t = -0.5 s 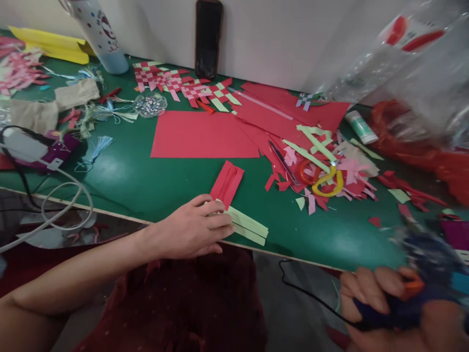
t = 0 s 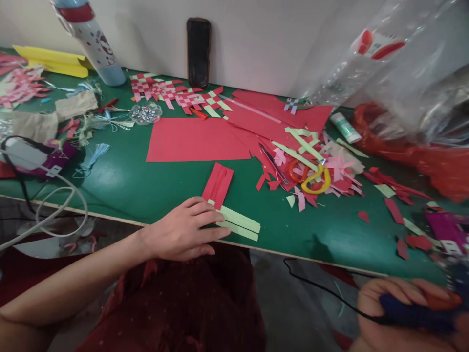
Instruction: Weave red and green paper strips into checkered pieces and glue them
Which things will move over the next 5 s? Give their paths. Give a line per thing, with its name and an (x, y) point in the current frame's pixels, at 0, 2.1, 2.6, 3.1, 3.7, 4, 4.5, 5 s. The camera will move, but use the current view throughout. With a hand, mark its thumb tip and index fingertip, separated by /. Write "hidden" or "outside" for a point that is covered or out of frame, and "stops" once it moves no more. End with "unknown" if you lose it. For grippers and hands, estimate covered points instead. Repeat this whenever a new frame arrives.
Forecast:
red and green woven paper strips: (219, 204) (208, 208) (202, 207) (207, 206) (213, 209) (213, 208) (211, 208) (209, 206)
blue hot glue gun: (449, 301) hidden (347, 247) (326, 247) (328, 256) (318, 249) (297, 235) (271, 234)
left hand: (215, 249)/(228, 233) (197, 241)/(203, 212) (193, 219)/(200, 207) (204, 214)/(205, 210) (214, 211)/(214, 209) (212, 205)/(211, 211) (212, 208)/(214, 210) (204, 204)/(207, 212)

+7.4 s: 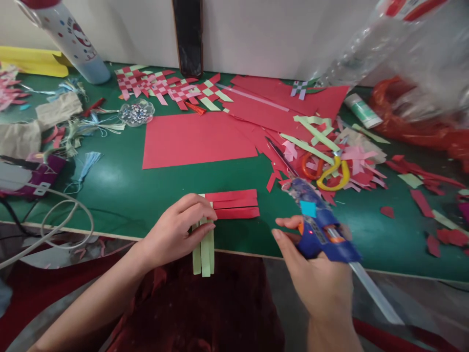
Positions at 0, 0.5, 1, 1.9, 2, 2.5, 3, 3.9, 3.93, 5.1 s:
blue hot glue gun: (320, 221) (268, 201) (264, 203) (260, 194) (262, 194) (259, 195) (255, 195) (301, 201) (303, 202) (320, 228)
left hand: (209, 219)/(214, 219) (214, 220)/(213, 206) (214, 219)/(213, 206) (213, 219)/(215, 209) (213, 219)/(215, 209) (212, 216)/(214, 206) (209, 222)/(214, 217) (191, 220)/(204, 210) (194, 223)/(205, 211) (204, 262)/(213, 215)
right hand: (279, 225)/(294, 224) (256, 213)/(268, 194) (250, 213)/(262, 193) (252, 206)/(261, 189) (253, 206)/(261, 189) (253, 208)/(258, 190) (248, 205)/(254, 190) (280, 211)/(290, 205) (281, 212)/(291, 207) (289, 235)/(300, 226)

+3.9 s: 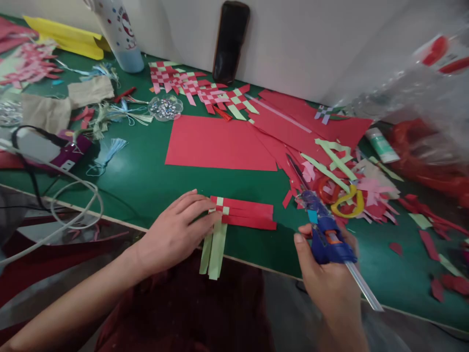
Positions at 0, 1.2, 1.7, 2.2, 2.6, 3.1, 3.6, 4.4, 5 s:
blue hot glue gun: (323, 227) (338, 255) (331, 255) (323, 252) (326, 256) (330, 258) (332, 261) (284, 266) (297, 272)
left hand: (212, 228)/(224, 218) (215, 268)/(229, 222) (208, 272)/(226, 221) (201, 272)/(217, 225) (196, 259)/(211, 218) (193, 242)/(212, 224) (198, 241)/(214, 229) (202, 238)/(223, 222) (218, 239)/(225, 225)
right hand: (299, 233)/(309, 229) (305, 257)/(316, 249) (300, 256)/(312, 248) (293, 255)/(303, 247) (296, 258)/(305, 251) (298, 259)/(308, 253) (300, 261)/(308, 255) (270, 279)/(261, 284) (284, 280)/(272, 283)

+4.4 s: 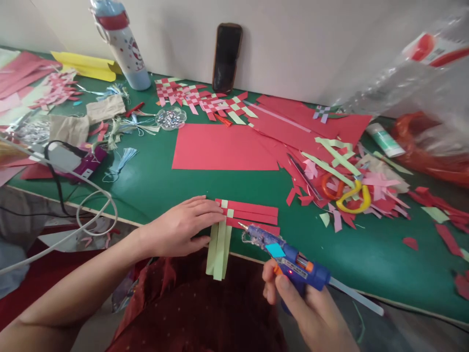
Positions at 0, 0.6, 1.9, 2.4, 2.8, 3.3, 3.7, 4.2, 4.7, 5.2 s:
blue hot glue gun: (289, 260) (303, 265) (293, 267) (284, 268) (283, 264) (291, 253) (271, 242) (276, 241) (282, 241) (343, 256)
left hand: (209, 236)/(228, 220) (224, 236)/(230, 223) (222, 227)/(235, 219) (222, 229)/(234, 219) (220, 233)/(232, 219) (228, 215)/(228, 219) (223, 210)/(223, 215) (223, 209)/(225, 214) (221, 211)/(223, 215) (212, 219)/(232, 220)
right hand: (277, 272)/(269, 279) (290, 273)/(279, 278) (281, 278)/(272, 286) (275, 286)/(269, 298) (274, 275)/(263, 290) (279, 263)/(269, 273) (262, 251)/(261, 266) unknown

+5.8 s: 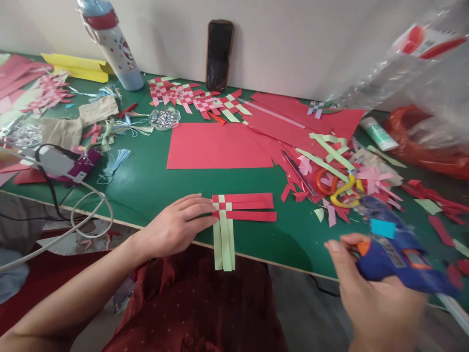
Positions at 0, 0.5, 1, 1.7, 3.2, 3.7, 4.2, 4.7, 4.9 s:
blue hot glue gun: (392, 246) (257, 206) (255, 203) (306, 214) (370, 256) (279, 215) (270, 214) stops
left hand: (201, 222)/(219, 221) (206, 252)/(218, 230) (205, 253)/(216, 233) (219, 264)/(229, 218) (221, 202)/(231, 205) stops
right hand: (331, 238)/(342, 244) (256, 217)/(259, 211) (253, 213)/(257, 206) (278, 220)/(295, 219) (344, 255)/(334, 250) (270, 221)/(271, 232) (261, 218)/(260, 216) (259, 217)/(259, 216) (258, 218)/(259, 221)

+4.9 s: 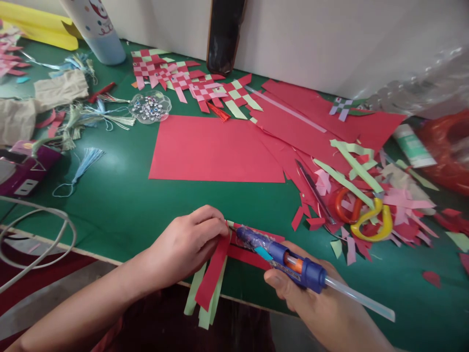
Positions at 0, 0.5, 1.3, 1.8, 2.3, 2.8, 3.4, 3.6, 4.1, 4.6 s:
blue hot glue gun: (281, 259) (279, 258) (290, 260) (318, 259) (339, 250) (354, 244) stops
left hand: (217, 233)/(227, 239) (217, 233)/(227, 239) (215, 232)/(227, 229) (225, 233)/(236, 216) (223, 229)/(227, 225) (217, 245)/(224, 238) (217, 253)/(225, 231) (215, 235)/(222, 226) (218, 227)/(216, 228) (206, 233)/(209, 217)
right hand: (265, 267)/(264, 262) (264, 272)/(265, 267) (281, 261)/(277, 285) (307, 258)/(294, 286) unknown

